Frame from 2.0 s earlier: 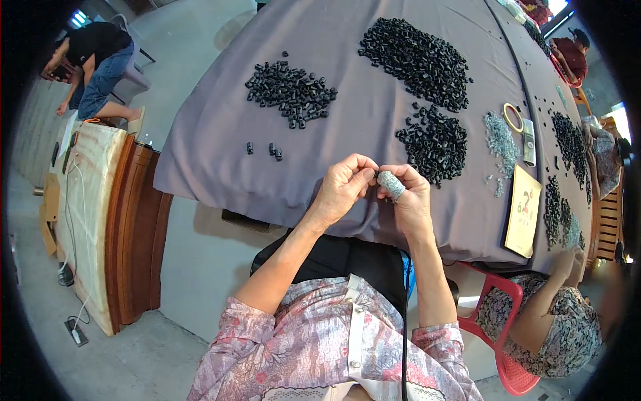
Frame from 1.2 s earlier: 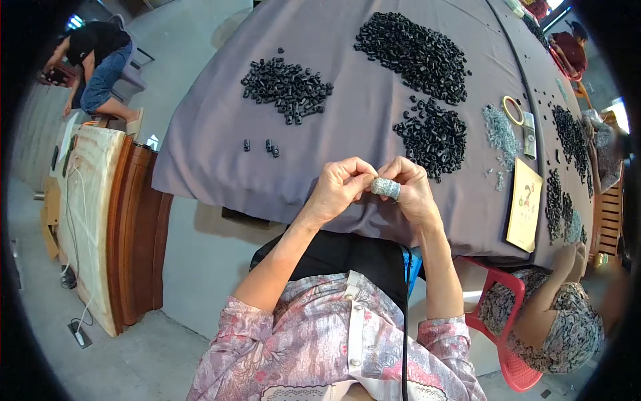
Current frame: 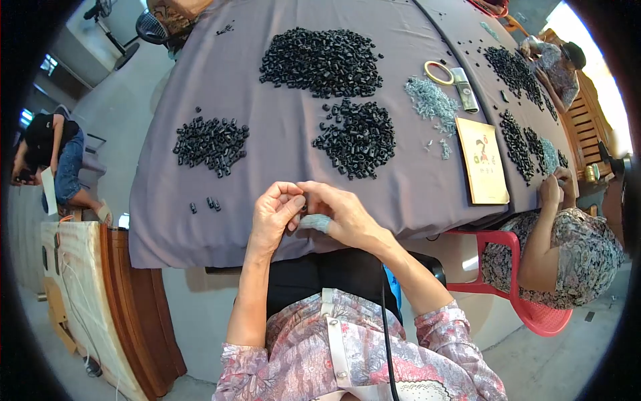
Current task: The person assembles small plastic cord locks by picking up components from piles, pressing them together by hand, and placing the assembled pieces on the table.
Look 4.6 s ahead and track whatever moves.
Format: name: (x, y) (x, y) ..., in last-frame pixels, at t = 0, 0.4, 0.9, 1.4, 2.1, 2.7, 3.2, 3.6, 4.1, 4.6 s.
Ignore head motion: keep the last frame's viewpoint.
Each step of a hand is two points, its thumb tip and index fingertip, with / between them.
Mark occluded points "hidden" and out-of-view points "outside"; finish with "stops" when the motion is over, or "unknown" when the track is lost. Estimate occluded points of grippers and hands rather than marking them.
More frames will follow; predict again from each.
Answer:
black plastic cord lock: (303, 204) (282, 203) hidden hidden hidden hidden (217, 199) stops
left hand: (300, 196)/(299, 192) (281, 194)/(281, 195) (217, 196)/(212, 195) (236, 166)/(230, 163) (235, 165)/(227, 158) (246, 159)/(243, 156) (295, 199)/(298, 190) (291, 198)/(294, 193) (294, 200)/(296, 201) (280, 191)/(283, 190)
right hand: (308, 214)/(306, 200) (431, 151)/(432, 146) (429, 151)/(430, 145) (410, 157)/(410, 151) (403, 171)/(400, 161) (397, 174)/(397, 165) (311, 210)/(303, 199) (313, 211)/(304, 197) (306, 205)/(309, 195) (300, 207)/(289, 195)

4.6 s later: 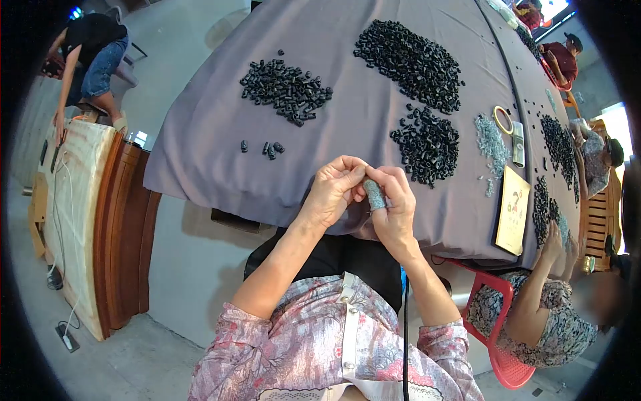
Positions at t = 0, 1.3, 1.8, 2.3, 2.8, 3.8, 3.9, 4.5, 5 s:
black plastic cord lock: (365, 174) (372, 179) (374, 184) (374, 189) hidden hidden hidden hidden hidden
left hand: (360, 166)/(363, 165) (366, 177)/(369, 175) (371, 181)/(373, 181) (372, 188)/(375, 187) (381, 196)/(382, 195) (374, 184)/(375, 180) (378, 183)/(375, 177) (294, 156)/(294, 151) (297, 149)/(294, 148)
right hand: (374, 188)/(371, 173) (380, 179)/(378, 181) (380, 185)/(380, 188) (378, 190)/(378, 192) (381, 196)/(386, 198) (372, 200)/(377, 188) (371, 202)/(375, 186) (485, 184)/(486, 175) (484, 181)/(485, 177)

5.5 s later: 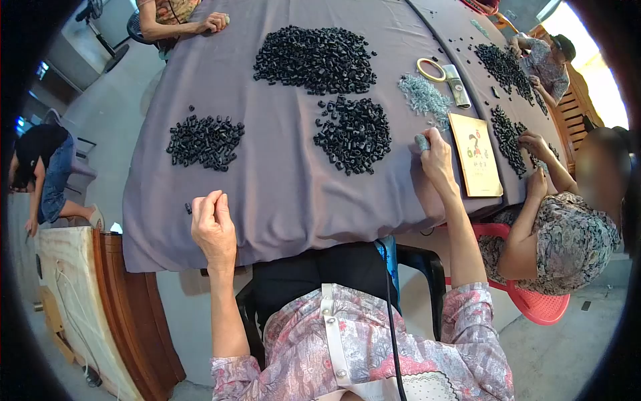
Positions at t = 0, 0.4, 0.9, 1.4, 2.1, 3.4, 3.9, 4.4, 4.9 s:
black plastic cord lock body: hidden hidden hidden hidden hidden hidden (316, 133) (321, 192) (314, 195)
left hand: (222, 197)/(220, 193) (349, 197)/(351, 192) (356, 192)/(356, 189) (359, 179)/(355, 184) (357, 175)/(350, 195) (319, 105)/(323, 102) (312, 128)/(317, 125) (312, 189)/(317, 184) (308, 191)/(312, 189)
right hand: (420, 140)/(422, 138) (378, 188)/(372, 180) (367, 197)/(364, 186) (365, 193)/(369, 180) (423, 142)/(424, 134) (398, 168)/(398, 162) (397, 169)/(398, 164) (338, 204)/(334, 194) (332, 204)/(324, 194)

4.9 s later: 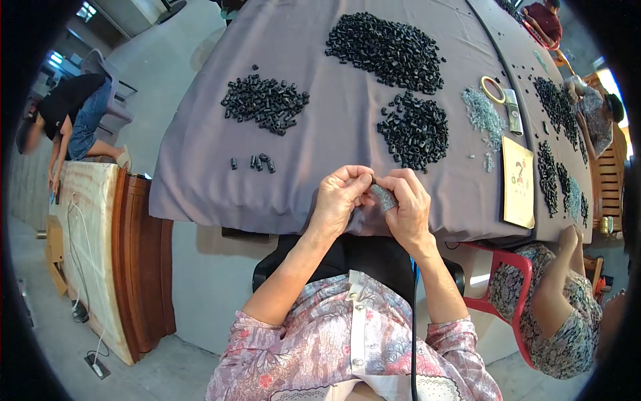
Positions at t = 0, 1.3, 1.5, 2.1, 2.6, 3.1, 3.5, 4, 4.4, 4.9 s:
small black plastic plunger: hidden hidden hidden hidden hidden hidden hidden (382, 173) (375, 182) (376, 185)
right hand: (388, 193)/(384, 181) (386, 136)/(377, 128) (386, 138)/(377, 131) (385, 154)/(366, 142) outside (399, 136)/(386, 124) (393, 137)/(376, 125) (386, 177)/(386, 174) (379, 185)/(378, 184) (378, 185)/(379, 186)

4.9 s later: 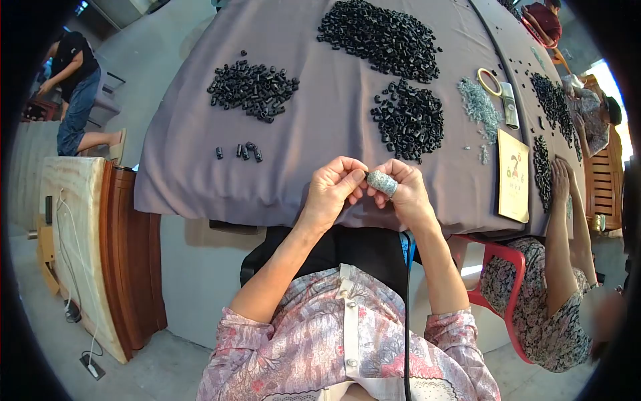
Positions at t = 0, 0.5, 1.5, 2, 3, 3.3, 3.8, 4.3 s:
left hand: (361, 171)/(365, 170) (366, 179)/(367, 182) (367, 180)/(368, 181) (367, 184)/(368, 184) (370, 184)/(372, 183) (366, 185)/(370, 186) (366, 178)/(371, 179) (365, 177)/(370, 178)
right hand: (371, 175)/(372, 176) (370, 181)/(377, 184) (370, 181)/(378, 187) (368, 185)/(378, 189) (373, 185)/(383, 190) (373, 185)/(384, 190) (372, 182)/(379, 187) (371, 182)/(379, 187)

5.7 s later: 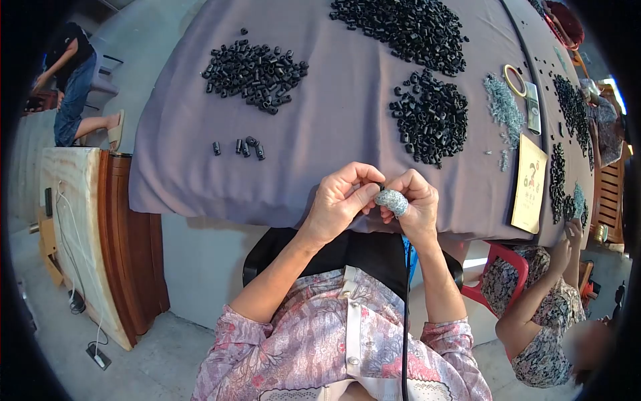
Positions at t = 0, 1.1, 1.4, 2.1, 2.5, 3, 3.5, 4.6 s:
left hand: (377, 186)/(381, 180) (379, 190)/(381, 193) (375, 182)/(378, 182) (374, 182)/(378, 181) (372, 181)/(375, 180) (375, 183)/(378, 185) (376, 183)/(378, 183) (373, 179)/(376, 177)
right hand: (382, 189)/(391, 194) (382, 193)/(389, 198) (376, 187)/(387, 190) (381, 188)/(385, 189) (381, 192)/(383, 185) (382, 191)/(386, 186) (383, 191)/(385, 188) (396, 184)/(393, 182)

